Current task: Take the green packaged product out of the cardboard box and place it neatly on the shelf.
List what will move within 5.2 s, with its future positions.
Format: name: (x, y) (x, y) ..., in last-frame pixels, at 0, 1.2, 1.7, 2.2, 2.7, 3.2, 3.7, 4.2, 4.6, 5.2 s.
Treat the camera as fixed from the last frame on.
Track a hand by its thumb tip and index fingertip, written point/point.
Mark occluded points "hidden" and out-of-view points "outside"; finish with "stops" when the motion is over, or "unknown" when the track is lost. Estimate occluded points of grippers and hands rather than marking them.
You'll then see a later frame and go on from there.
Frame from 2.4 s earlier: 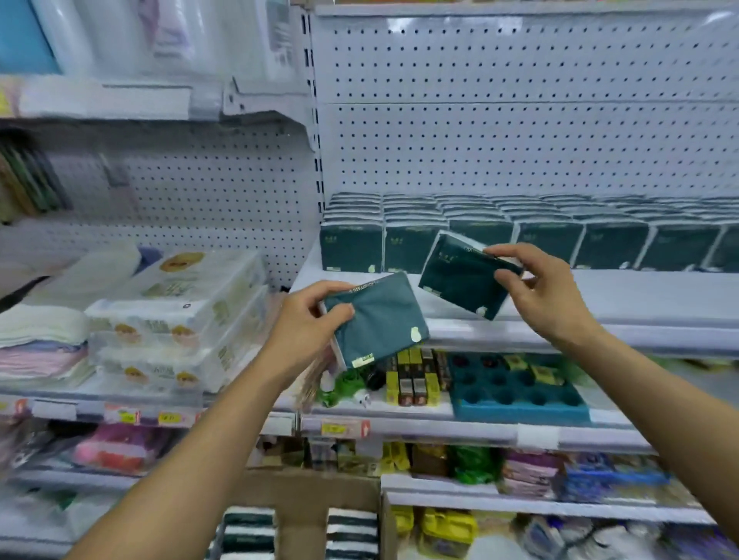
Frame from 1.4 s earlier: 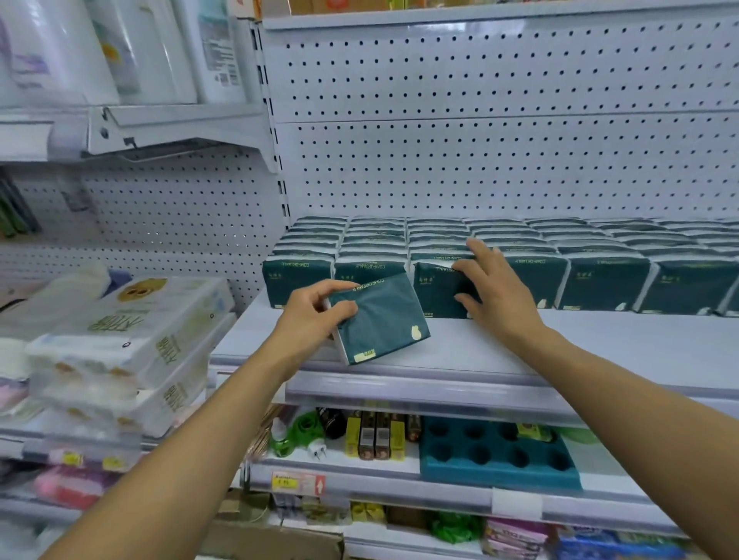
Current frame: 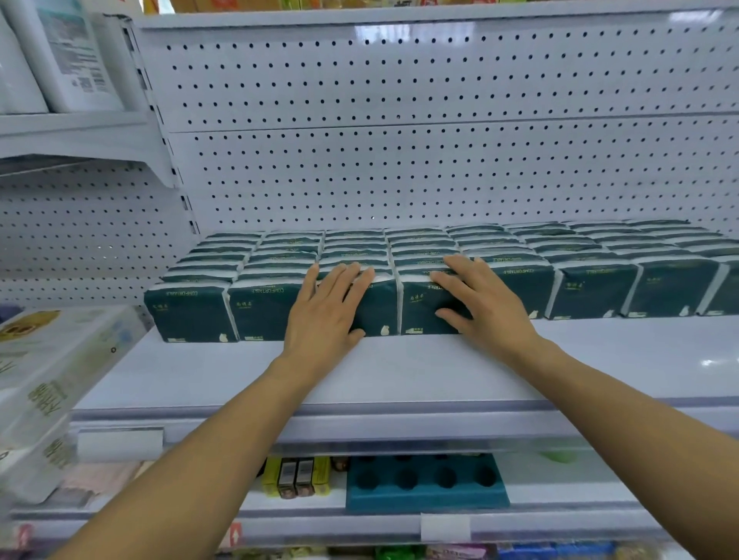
green tissue pack: hidden hidden outside outside outside outside (583, 465) (574, 331) (526, 307) (520, 299)
green tissue pack: hidden outside outside outside outside outside (458, 501) (500, 350) (491, 358) (571, 352)
left hand: (358, 329)/(363, 269) outside outside outside outside outside (433, 495)/(425, 475) (492, 328)/(477, 320) (480, 331)/(476, 326) (571, 322)/(557, 307)
right hand: (444, 310)/(439, 277) outside outside outside outside outside (615, 435)/(611, 406) (594, 339)/(594, 308) (547, 313)/(551, 280) (582, 357)/(570, 311)

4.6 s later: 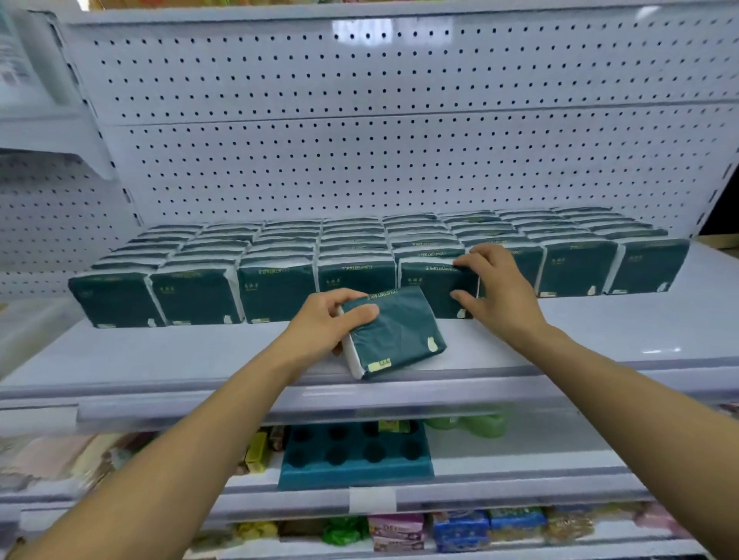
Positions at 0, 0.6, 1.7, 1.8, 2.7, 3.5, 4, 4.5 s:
green tissue pack: (393, 333) (459, 325) (512, 281) (517, 277) stops
left hand: (377, 307)/(377, 303) (451, 295)/(446, 283) (440, 307)/(439, 249) (443, 311)/(435, 255) outside outside outside outside
right hand: (456, 292)/(458, 261) (469, 328)/(458, 286) (517, 280)/(523, 239) (517, 283)/(526, 241) outside outside outside outside

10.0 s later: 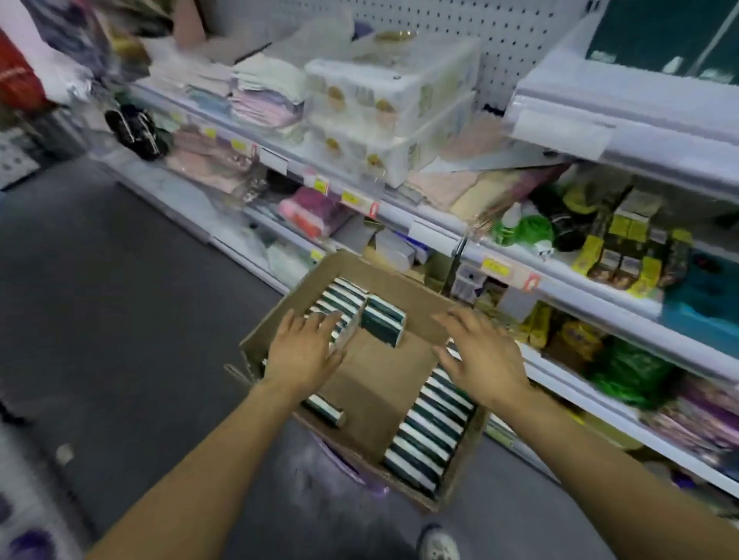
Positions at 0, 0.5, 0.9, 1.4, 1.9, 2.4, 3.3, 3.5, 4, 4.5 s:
green tissue pack: (381, 324) (381, 324) (376, 323) (386, 339) (444, 278) (676, 18) (648, 24) (652, 13) outside (667, 21)
green tissue pack: (324, 410) (324, 410) (332, 395) (341, 375) (365, 309) (492, 123) (521, 41) (532, 34) outside outside
left hand: (339, 358)/(332, 322) (319, 400)/(330, 361) unknown
right hand: (437, 351)/(437, 322) (387, 339)/(386, 324) (386, 337)/(381, 330) (396, 344)/(393, 341) (466, 289)/(462, 284) (724, 19)/(708, 15) (655, 64)/outside (647, 36)/outside outside outside

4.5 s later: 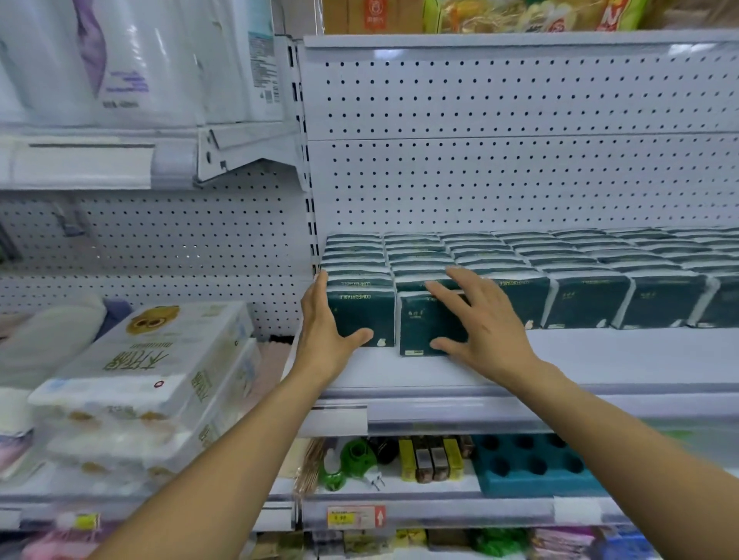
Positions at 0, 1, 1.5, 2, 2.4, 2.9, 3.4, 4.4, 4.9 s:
green tissue pack: outside outside outside outside outside outside outside (427, 452) (568, 339)
green tissue pack: hidden hidden hidden outside outside outside outside (303, 471) (448, 364)
left hand: (369, 328)/(322, 269) (333, 417)/(314, 356) outside outside outside outside outside (317, 443)/(307, 411) (459, 339)/(438, 320)
right hand: (434, 340)/(434, 284) (386, 394)/(389, 348) outside outside outside outside outside (447, 438)/(438, 416) (590, 331)/(582, 314)

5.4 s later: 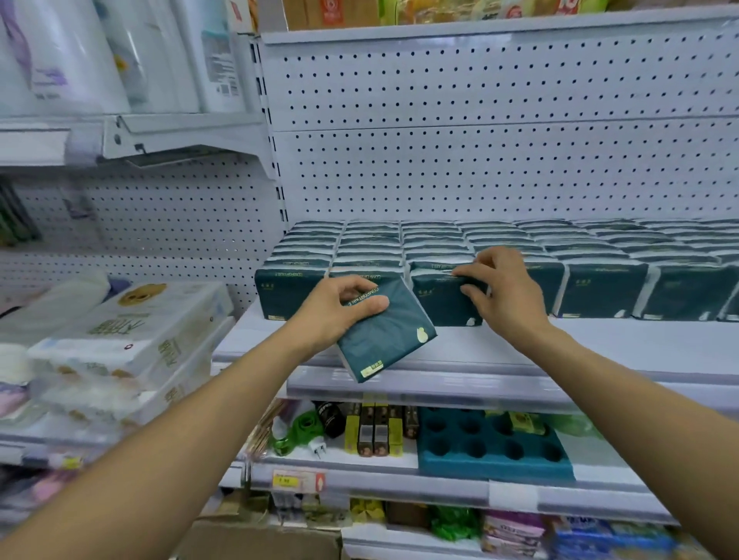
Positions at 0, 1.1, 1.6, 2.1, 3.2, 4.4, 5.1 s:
green tissue pack: (386, 328) (543, 305) (527, 297) (531, 297) hidden hidden hidden
left hand: (388, 297)/(382, 294) (445, 317)/(460, 255) (429, 312)/(453, 256) (435, 344)/(423, 283) outside outside outside
right hand: (466, 285)/(459, 269) (560, 299)/(582, 279) (543, 284)/(558, 267) (508, 335)/(526, 286) outside outside outside

